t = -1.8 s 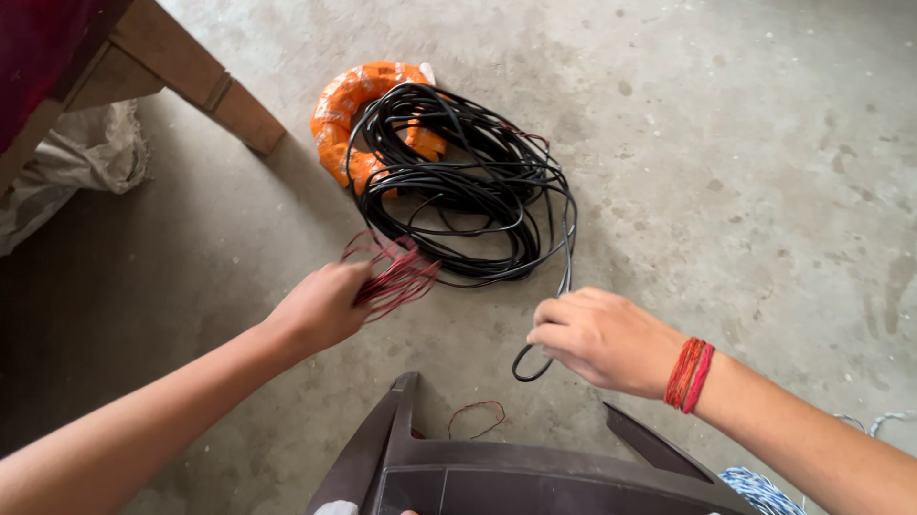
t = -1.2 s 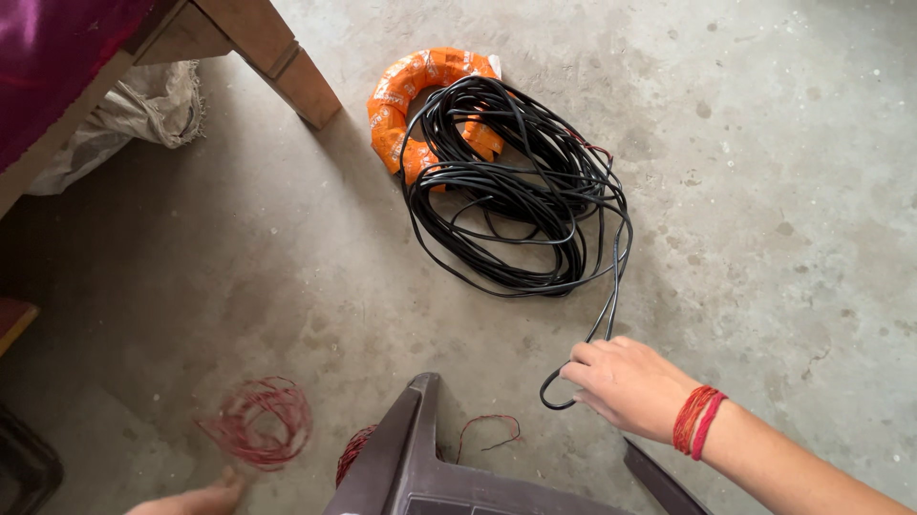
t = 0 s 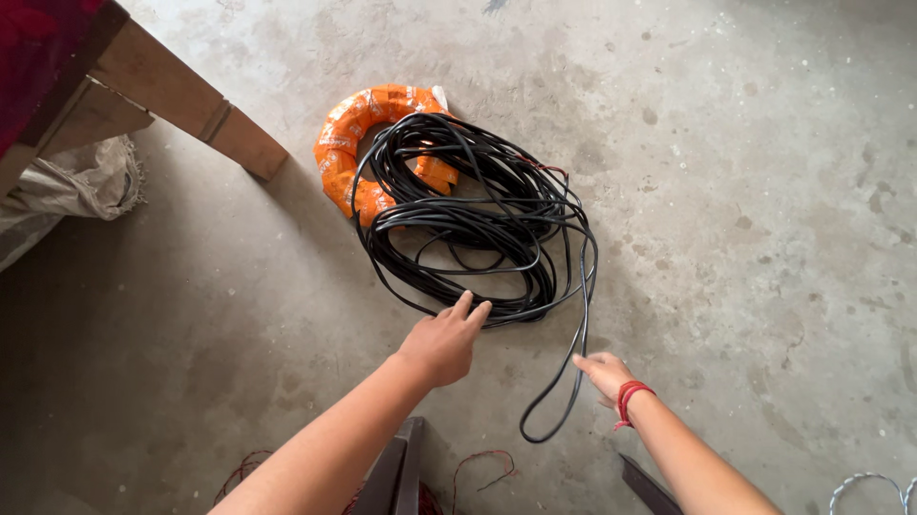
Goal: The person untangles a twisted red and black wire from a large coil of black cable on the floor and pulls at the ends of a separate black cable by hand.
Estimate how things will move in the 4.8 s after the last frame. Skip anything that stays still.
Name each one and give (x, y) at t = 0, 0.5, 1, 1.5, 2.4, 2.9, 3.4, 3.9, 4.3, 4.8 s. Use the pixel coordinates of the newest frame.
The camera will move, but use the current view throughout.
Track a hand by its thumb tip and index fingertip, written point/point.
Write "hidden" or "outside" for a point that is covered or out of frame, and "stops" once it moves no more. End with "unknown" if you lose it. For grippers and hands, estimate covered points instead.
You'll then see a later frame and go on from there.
long coiled black cable: (473, 222) (465, 217) (457, 233) (418, 317) (443, 284) (430, 300) (433, 297) (429, 268) (440, 257) (472, 240)
left hand: (461, 347)/(485, 301) (472, 334)/(491, 286) (542, 355)/(530, 358) (664, 453)/(631, 458) (476, 348)/(481, 319) (426, 293)/(442, 255) (410, 303)/(441, 309) (339, 319)/(379, 305) (319, 316)/(363, 297) (396, 276)/(461, 259)
right hand: (575, 356)/(582, 361) (536, 336)/(539, 348) (556, 307)/(558, 295) (597, 312)/(585, 315) (538, 303)/(526, 299) (376, 372)/(356, 364) (541, 321)/(530, 313) (588, 315)/(588, 301) (528, 349)/(522, 342) (412, 427)/(412, 382)

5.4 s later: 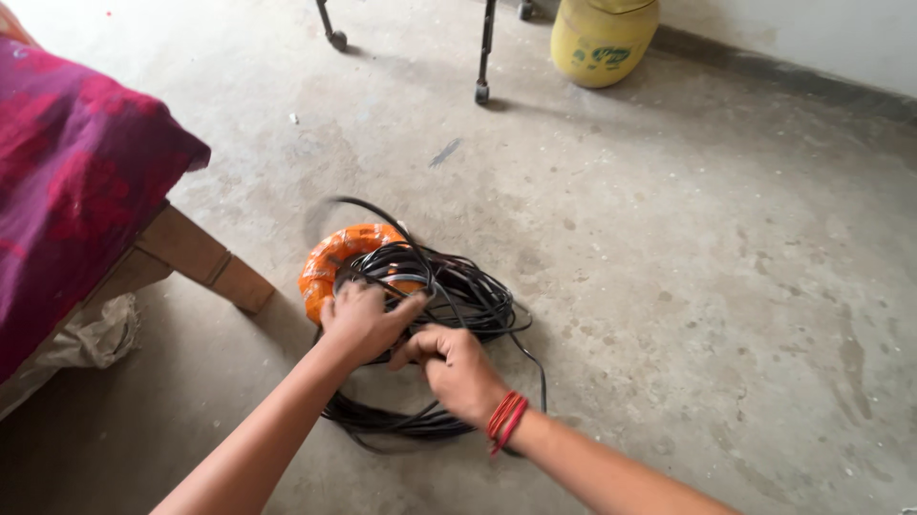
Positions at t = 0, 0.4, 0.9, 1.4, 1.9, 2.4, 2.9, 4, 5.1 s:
long coiled black cable: (427, 322) (401, 353) (417, 368) (414, 392) (399, 363) (411, 369) (407, 421) (405, 400) (408, 375)
left hand: (418, 307)/(379, 294) (525, 379)/(501, 318) (510, 401)/(500, 432) (409, 148)/(444, 208) (497, 346)/(472, 335) (378, 337)/(359, 364) (483, 435)/(472, 386) (590, 444)/(559, 438) (492, 420)/(506, 415)
right hand: (427, 360)/(394, 361) (521, 212)/(494, 196) (690, 86)/(673, 68) (517, 319)/(516, 311) (502, 276)/(505, 294) (722, 71)/(686, 103) (647, 130)/(621, 134) (777, 96)/(756, 92) (685, 230)/(701, 212)

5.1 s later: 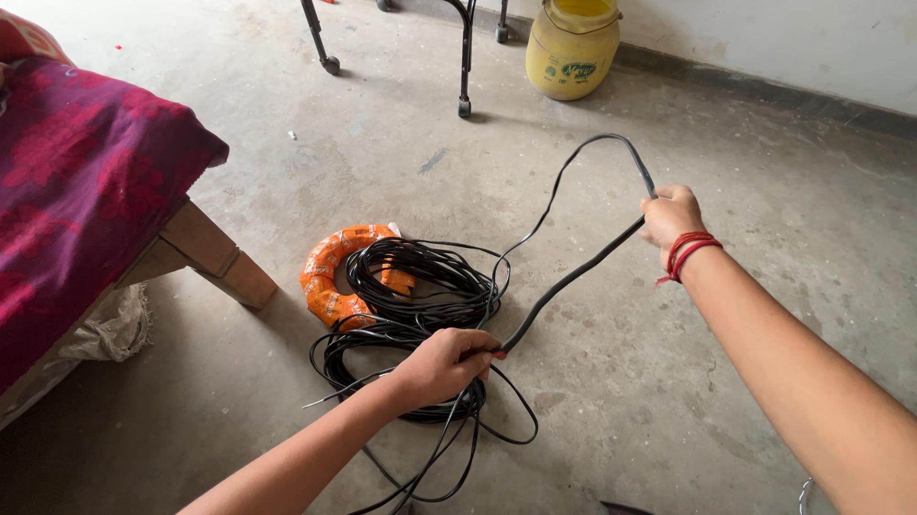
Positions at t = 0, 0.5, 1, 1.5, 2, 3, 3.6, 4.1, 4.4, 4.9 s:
long coiled black cable: (411, 332) (411, 329) (406, 327) (409, 330) (407, 325) (406, 330) (418, 324) (465, 302) (508, 291) (476, 287)
left hand: (486, 359)/(498, 357) (484, 353)/(492, 352) (478, 351)/(476, 353) (452, 368)/(471, 354) (454, 381)/(451, 371) (494, 320)/(493, 323) (495, 324)/(498, 334) (549, 221)/(564, 217) (576, 221)/(591, 202) (556, 242)/(577, 235)
right hand: (646, 199)/(659, 184) (506, 352)/(503, 332) (506, 351)/(513, 346) (515, 354)/(516, 349) (541, 334)/(542, 336) (526, 360)/(520, 377) (523, 354)/(515, 360) (583, 294)/(564, 298) (625, 279)/(602, 281) (645, 301)/(629, 321)

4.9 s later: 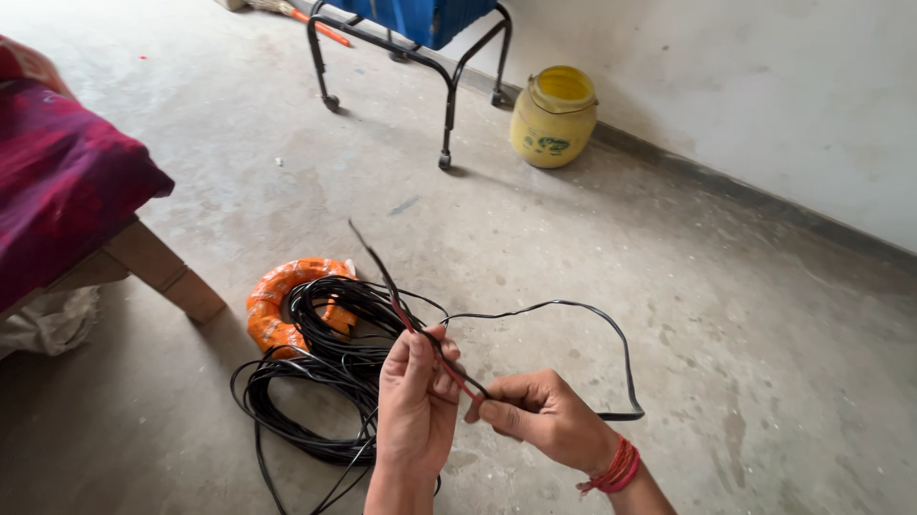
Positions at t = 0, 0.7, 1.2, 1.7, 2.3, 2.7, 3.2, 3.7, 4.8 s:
long coiled black cable: (327, 368) (248, 332) (228, 331) (218, 330) (225, 331) (246, 330) (232, 327) (229, 327) (219, 336)
left hand: (416, 334)/(440, 329) (378, 361)/(396, 340) (345, 357)/(345, 352) (332, 327)/(333, 331) (358, 335)/(366, 326) (345, 333)/(353, 315) (394, 358)/(407, 344) (390, 352)/(403, 353) (386, 346)/(399, 349)
right hand: (484, 405)/(475, 420) (375, 365)/(397, 366) (340, 388)/(359, 371) (351, 373)/(365, 405) (341, 363)/(353, 353) (360, 380)/(372, 389) (380, 324)/(395, 302) (381, 299)/(391, 296) (410, 276)/(382, 289)

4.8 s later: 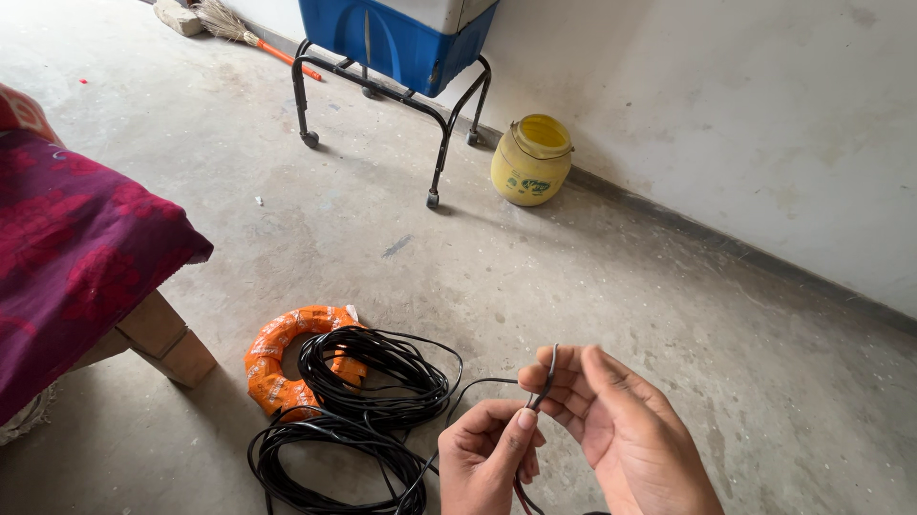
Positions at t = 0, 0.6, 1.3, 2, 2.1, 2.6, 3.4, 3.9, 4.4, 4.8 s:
long coiled black cable: (361, 419) (363, 415) (356, 421) (370, 427) (373, 423) (379, 432) (392, 431) (379, 436) (390, 441) (438, 457)
left hand: (529, 412)/(535, 413) (528, 407)/(537, 413) (535, 416)/(546, 427) (525, 414)/(537, 417) (518, 415)/(531, 417) (505, 416)/(519, 416) (504, 406)/(514, 407) (525, 406)/(533, 405) (523, 410)/(530, 409) (553, 461)/(562, 457)
right hand: (595, 352)/(547, 361) (558, 358)/(556, 335) (575, 350)/(583, 334) (558, 361)/(565, 348) (554, 366)/(559, 353) (535, 364)/(539, 352) (541, 356)/(537, 350) (549, 367)/(543, 358) (525, 391)/(514, 386) (569, 424)/(548, 425)

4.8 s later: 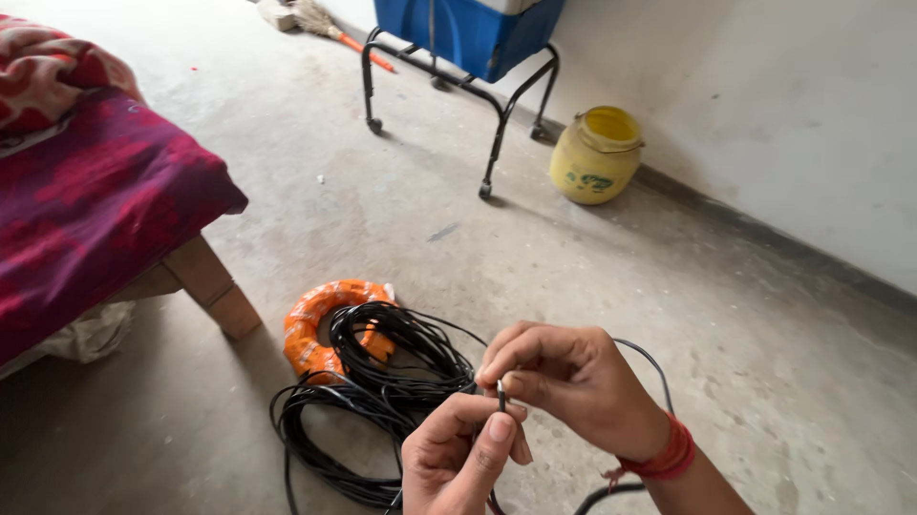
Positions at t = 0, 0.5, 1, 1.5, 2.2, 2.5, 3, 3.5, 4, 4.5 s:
long coiled black cable: (375, 395) (415, 409) (405, 424) (401, 429) (396, 444) (399, 440) (399, 426) (400, 431) (408, 430) (410, 432)
left hand: (502, 420)/(516, 420) (529, 460)/(541, 452) (554, 486)/(554, 470) (544, 492)/(543, 490) outside outside outside (523, 495)/(534, 509) (513, 487)/(518, 508) (553, 513)/(548, 495)
right hand: (510, 378)/(491, 378) (564, 442)/(528, 412) (553, 479)/(530, 428) (572, 464)/(547, 455) outside/(575, 514) outside outside (568, 494)/(555, 487) (547, 486)/(538, 481) (573, 466)/(556, 457)

